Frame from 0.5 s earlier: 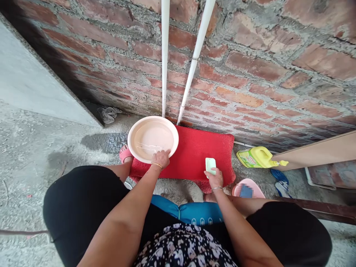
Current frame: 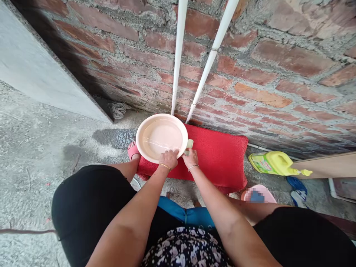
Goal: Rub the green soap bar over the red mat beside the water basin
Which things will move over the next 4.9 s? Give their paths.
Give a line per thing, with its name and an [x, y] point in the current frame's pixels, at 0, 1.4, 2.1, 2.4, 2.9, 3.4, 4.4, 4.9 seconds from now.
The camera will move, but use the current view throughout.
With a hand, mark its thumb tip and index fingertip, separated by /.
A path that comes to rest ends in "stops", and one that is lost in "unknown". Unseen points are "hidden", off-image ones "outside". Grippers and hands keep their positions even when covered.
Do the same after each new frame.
green soap bar: [189, 145] [190, 139] [235, 161] [204, 160] [216, 162] [205, 161] [251, 177] [190, 129]
right hand: [182, 153]/[186, 150] [185, 146]/[187, 142] [225, 164]/[232, 163] [202, 169]/[204, 163] [210, 169]/[215, 165] [202, 170]/[205, 164] [242, 172]/[247, 173] [188, 137]/[188, 132]

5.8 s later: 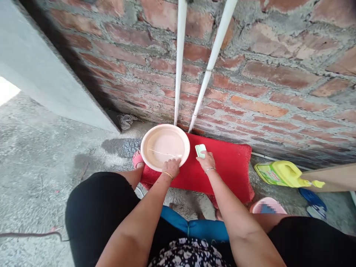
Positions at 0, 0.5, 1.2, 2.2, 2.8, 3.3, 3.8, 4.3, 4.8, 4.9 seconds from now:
green soap bar: [201, 151] [189, 147] [256, 178] [237, 165] [252, 183] [183, 176] [240, 185] [186, 172] [216, 176] [223, 177]
left hand: [176, 166]/[179, 161] [169, 169]/[175, 165] [175, 170]/[176, 163] [175, 167]/[176, 162] stops
right hand: [198, 157]/[202, 152] [186, 154]/[188, 150] [246, 177]/[253, 178] [230, 168]/[236, 166] [243, 182]/[249, 182] [184, 185]/[184, 177] [232, 187]/[239, 186] [187, 182]/[189, 175] unknown

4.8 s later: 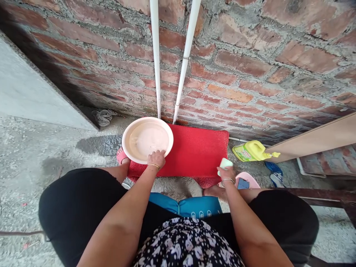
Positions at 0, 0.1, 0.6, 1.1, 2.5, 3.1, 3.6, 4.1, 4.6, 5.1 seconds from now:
green soap bar: [201, 161] [206, 161] [214, 160] [174, 150] [225, 162] [209, 164] [172, 173] [200, 174] [199, 157] [189, 148]

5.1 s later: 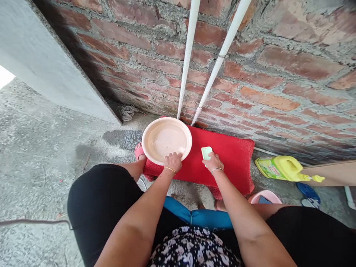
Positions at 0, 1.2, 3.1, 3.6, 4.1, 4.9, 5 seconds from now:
green soap bar: [207, 154] [214, 199] [199, 160] [194, 150] [197, 145] [206, 168] [195, 162]
left hand: [178, 159]/[180, 157] [209, 209]/[219, 183] [205, 168]/[196, 158] [198, 156]/[190, 148] [202, 150]/[195, 143] [206, 178]/[204, 164] [199, 171]/[193, 159]
right hand: [203, 161]/[208, 156] [219, 206]/[217, 198] [265, 154]/[260, 150] [230, 170]/[230, 171] stops

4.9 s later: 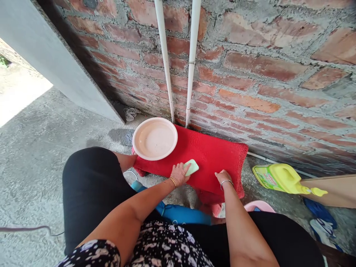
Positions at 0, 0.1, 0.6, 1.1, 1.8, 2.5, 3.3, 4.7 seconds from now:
green soap bar: [191, 168] [181, 161] [179, 163] [192, 185] [183, 185] [215, 186] [219, 177] [226, 177]
left hand: [189, 177]/[189, 164] [183, 170]/[180, 158] [180, 173]/[178, 161] [185, 195]/[190, 184] [176, 190]/[185, 180] [169, 174]/[164, 162] [169, 175]/[166, 167] [169, 175]/[166, 168]
right hand: [216, 173]/[219, 174] [216, 173]/[218, 174] [216, 172]/[219, 173] [212, 172]/[213, 172] [185, 196]/[186, 180] [213, 195]/[221, 183] [212, 182]/[224, 175] [216, 177]/[227, 176]

